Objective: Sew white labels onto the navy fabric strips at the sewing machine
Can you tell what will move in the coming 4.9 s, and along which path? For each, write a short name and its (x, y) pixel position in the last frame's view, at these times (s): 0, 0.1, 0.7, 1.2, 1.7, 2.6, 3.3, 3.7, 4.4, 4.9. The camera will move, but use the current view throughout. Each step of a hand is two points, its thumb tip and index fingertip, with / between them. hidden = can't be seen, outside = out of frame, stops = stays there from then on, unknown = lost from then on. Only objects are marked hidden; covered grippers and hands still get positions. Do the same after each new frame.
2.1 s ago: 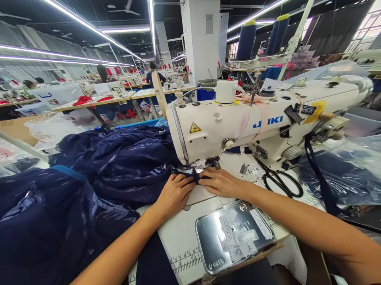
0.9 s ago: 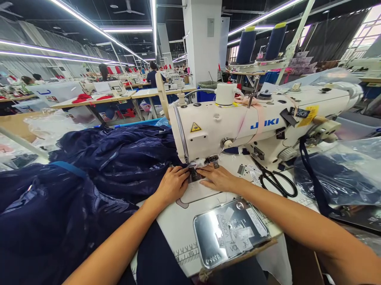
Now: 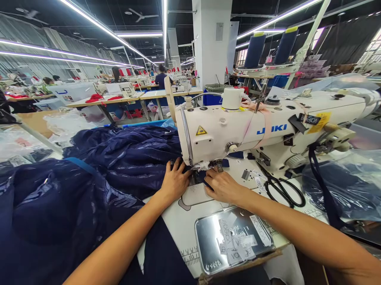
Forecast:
navy garment with strip end: (162, 253) (162, 253) (162, 253) (162, 253) (181, 277) (208, 209) (209, 236) (204, 234) (210, 234) (200, 174)
white label: hidden hidden hidden hidden hidden hidden (208, 201) (205, 197) (203, 200) (198, 189)
small navy fabric piece: (204, 177) (203, 178) (200, 178) (205, 174) (205, 171) (213, 172) stops
left hand: (187, 177)/(193, 171) (187, 177)/(193, 171) (190, 173)/(193, 169) (187, 177)/(189, 173) (177, 254)/(177, 264) (206, 190)/(204, 187) (212, 195)/(208, 201) (209, 197)/(205, 201) (211, 199)/(207, 198) (197, 181)/(200, 183)
right hand: (206, 185)/(208, 183) (205, 186)/(207, 184) (200, 191)/(204, 184) (209, 179)/(206, 173) (212, 177)/(206, 170) (235, 233)/(235, 239) (210, 193)/(214, 202) (210, 183)/(209, 188) (203, 190)/(206, 193) (235, 153)/(233, 152)

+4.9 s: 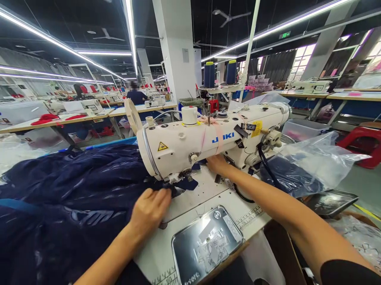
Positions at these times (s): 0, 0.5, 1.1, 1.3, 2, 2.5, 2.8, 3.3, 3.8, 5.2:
navy garment with strip end: (164, 190) (175, 204) (174, 205) (172, 205) (174, 205) (173, 204) (173, 211) (179, 203) (181, 198) (170, 195)
white label: (172, 206) (170, 199) (170, 201) (171, 202) (172, 202) (173, 202) hidden hidden hidden (176, 187)
small navy fabric piece: hidden (186, 185) (188, 186) (183, 185) (183, 186) (185, 187) (185, 186) (179, 190) (180, 188) hidden
left hand: (169, 198)/(173, 199) (175, 208)/(175, 213) (170, 211)/(171, 217) (169, 210)/(172, 214) (172, 210)/(175, 211) (172, 212)/(172, 216) (169, 219)/(175, 220) (175, 208)/(180, 209) (177, 205)/(180, 205) (161, 202)/(168, 197)
right hand: (207, 162)/(206, 162) (195, 187)/(192, 187) (193, 196)/(197, 200) (183, 197)/(185, 199) (181, 198)/(181, 203) (184, 208)/(179, 210) (185, 204)/(177, 204) (187, 195)/(176, 196) (186, 193)/(176, 194) (181, 200)/(174, 199)

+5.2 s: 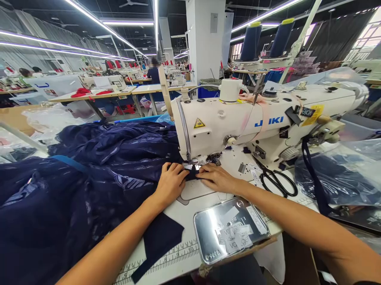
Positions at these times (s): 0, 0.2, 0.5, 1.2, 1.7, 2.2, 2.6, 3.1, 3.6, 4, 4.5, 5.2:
navy garment with strip end: (189, 173) (191, 172) (192, 171) (190, 172) (190, 170) (182, 165) (179, 161) (178, 161) (176, 158) (177, 159) (185, 166) (185, 166)
navy garment with strip end: (163, 236) (163, 236) (163, 236) (163, 236) (163, 236) (163, 236) (163, 236) (163, 236) (163, 236) (163, 236) (193, 214) (210, 191)
small navy fabric piece: hidden hidden hidden hidden (198, 172) (198, 172) (198, 171) (199, 170) (200, 170) (203, 168) (207, 165) (208, 163)
left hand: (183, 179)/(189, 175) (190, 178)/(193, 177) (194, 179)/(195, 182) (185, 185)/(196, 180) (183, 179)/(193, 174) (187, 178)/(187, 173) (184, 172)/(190, 166) (184, 171)/(190, 166) (187, 167)/(189, 163) (180, 176)/(185, 170) (183, 203)/(173, 204) (202, 181)/(200, 181)
right hand: (202, 180)/(195, 178) (203, 178)/(196, 179) (202, 180)/(196, 180) (200, 185)/(197, 181) (199, 188)/(196, 173) (196, 183)/(197, 169) (204, 181)/(204, 180) (199, 183)/(201, 182) (197, 185)/(201, 184) (209, 173)/(208, 174) (217, 174)/(213, 170) (228, 231)/(234, 227)

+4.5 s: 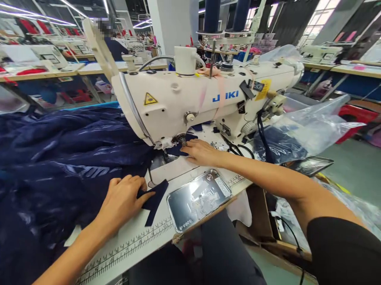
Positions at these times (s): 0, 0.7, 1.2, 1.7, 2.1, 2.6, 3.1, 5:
navy garment with strip end: (154, 198) (169, 172) (166, 175) (169, 172) (166, 172) (145, 191) (151, 195) (172, 162)
white label: hidden hidden hidden hidden (201, 181) (169, 178) (166, 170) hidden
left hand: (153, 190)/(142, 194) (172, 166)/(171, 166) (172, 167)/(173, 169) (173, 167)/(173, 168) (172, 168)/(172, 170) (168, 166)/(169, 169) (172, 169)/(170, 175) (173, 166)/(172, 173)
right hand: (187, 157)/(184, 154) (197, 205)/(202, 199) (212, 197)/(201, 204) (220, 197)/(211, 198) (212, 182)/(201, 187) (173, 172)/(173, 175) (168, 165)/(169, 168) (198, 131)/(195, 132)

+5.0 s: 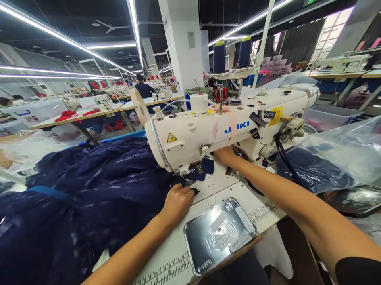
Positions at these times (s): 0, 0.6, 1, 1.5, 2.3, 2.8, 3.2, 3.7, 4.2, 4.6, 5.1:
navy garment with strip end: (190, 190) (184, 198) (179, 200) (180, 201) (182, 196) (182, 196) (181, 195) (183, 196) (186, 190) (187, 188) (186, 184)
small navy fabric piece: hidden (215, 159) (194, 180) (192, 188) (191, 184) (190, 183) (189, 183) (189, 180) stops
left hand: (192, 191)/(190, 199) (184, 201)/(183, 207) (178, 205)/(178, 212) (178, 204)/(178, 212) (179, 201)/(182, 198) (182, 200)/(184, 199) (183, 200)/(184, 203) (182, 203)/(186, 204) (184, 198)/(188, 200) (185, 196)/(189, 196) (186, 190)/(189, 191)
right hand: (215, 154)/(212, 155) (225, 165)/(222, 166) (205, 179)/(198, 184) (189, 199)/(193, 195) (190, 189)/(192, 195) (189, 190)/(190, 195) (192, 198)/(186, 200) (196, 188)/(188, 189) (196, 184)/(186, 185) (196, 183)/(186, 185) (195, 180)/(185, 182)

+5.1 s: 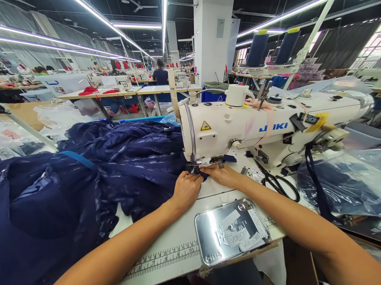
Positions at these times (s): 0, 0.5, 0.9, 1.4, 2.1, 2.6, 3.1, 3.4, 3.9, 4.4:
navy garment with strip end: (199, 174) (191, 172) (191, 173) (194, 171) (196, 172) (193, 170) (193, 171) (193, 170) (192, 167) (184, 163)
left hand: (199, 180)/(202, 182) (188, 183)/(196, 179) (187, 179)/(193, 172) (196, 177)/(197, 177) (197, 182)/(199, 183) (189, 186)/(199, 182) (187, 184)/(198, 182) (186, 182)/(197, 179) (186, 179)/(196, 174) (187, 176)/(193, 168)
right hand: (208, 172)/(198, 173) (206, 180)/(201, 175) (203, 183)/(198, 179) (205, 179)/(198, 180) (205, 181)/(202, 182) (205, 183)/(200, 182) (204, 184)/(199, 181) (202, 185)/(198, 177) (202, 185)/(198, 171) (206, 184)/(207, 179)

